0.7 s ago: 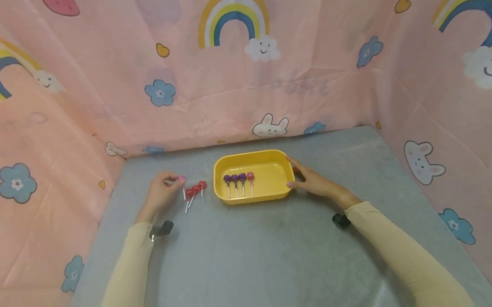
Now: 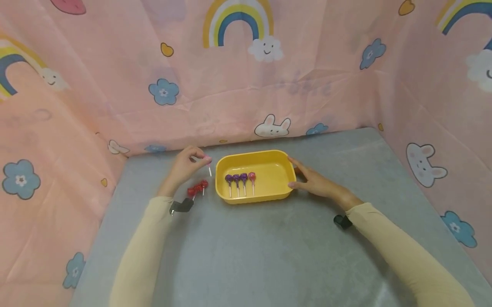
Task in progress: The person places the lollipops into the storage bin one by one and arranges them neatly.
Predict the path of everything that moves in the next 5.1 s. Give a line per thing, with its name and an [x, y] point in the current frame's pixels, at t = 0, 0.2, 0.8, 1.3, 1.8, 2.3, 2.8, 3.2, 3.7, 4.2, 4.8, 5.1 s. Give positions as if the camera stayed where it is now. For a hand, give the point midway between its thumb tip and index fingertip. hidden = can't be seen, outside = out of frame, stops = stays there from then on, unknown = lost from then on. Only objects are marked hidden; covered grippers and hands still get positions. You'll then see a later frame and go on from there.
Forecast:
pink lollipop: [208, 161] [218, 159] [233, 157] [245, 158] [256, 165] [258, 171] [260, 174] stops
left hand: [217, 160] [226, 157] [241, 155] [252, 156] [263, 162] [266, 168] [267, 171] [267, 173] stops

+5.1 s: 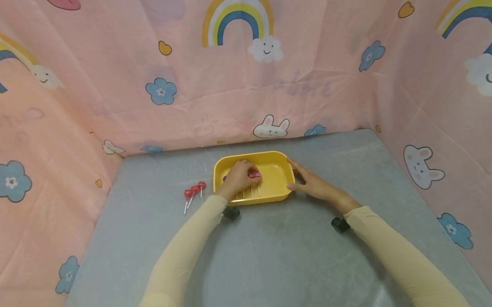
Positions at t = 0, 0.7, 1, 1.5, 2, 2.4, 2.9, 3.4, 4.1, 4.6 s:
left hand: [267, 177] [267, 177] [267, 175] [269, 168] [249, 162] [218, 163] [194, 178] [195, 189] stops

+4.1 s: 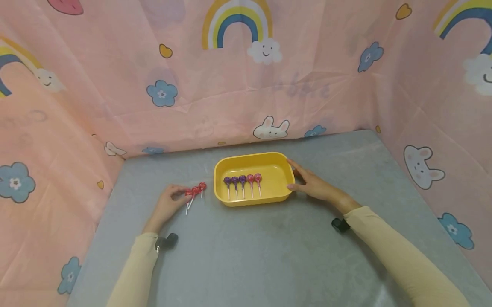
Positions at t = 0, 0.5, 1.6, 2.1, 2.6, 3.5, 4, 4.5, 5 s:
red lollipop: [188, 194] [188, 194] [193, 175] [207, 162] [223, 158] [243, 158] [253, 161] [260, 168] [264, 173]
left hand: [199, 192] [198, 193] [203, 171] [215, 161] [231, 156] [251, 155] [262, 160] [268, 166] [272, 171]

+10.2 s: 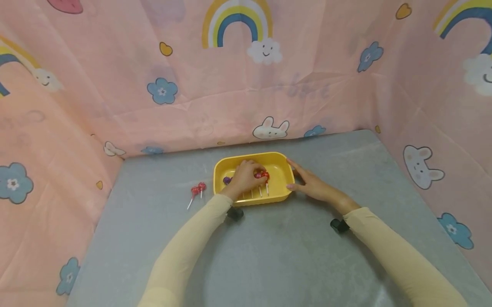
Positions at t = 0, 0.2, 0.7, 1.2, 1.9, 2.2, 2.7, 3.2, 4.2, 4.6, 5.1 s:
red lollipop: [194, 193] [194, 193] [194, 193] [194, 193] [194, 193] [194, 193] [195, 191] [194, 190] [197, 177] [206, 170] [215, 164]
left hand: [273, 175] [273, 174] [266, 167] [233, 162] [206, 177] [205, 186] [205, 189] [204, 189] [207, 175] [215, 169] [225, 163]

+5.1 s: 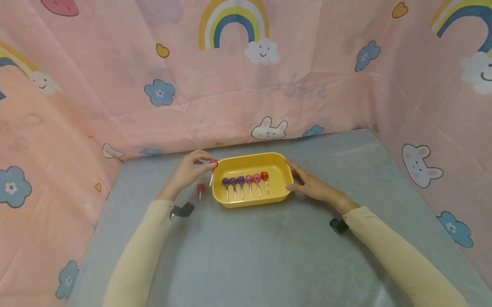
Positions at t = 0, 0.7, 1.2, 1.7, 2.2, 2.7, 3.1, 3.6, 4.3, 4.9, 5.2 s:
red lollipop: [214, 165] [228, 161] [237, 160] [249, 161] [262, 162] [267, 163] [270, 166] [272, 169] [273, 171] stops
left hand: [223, 164] [238, 158] [246, 158] [259, 160] [270, 161] [275, 162] [277, 163] [280, 168] [280, 168] stops

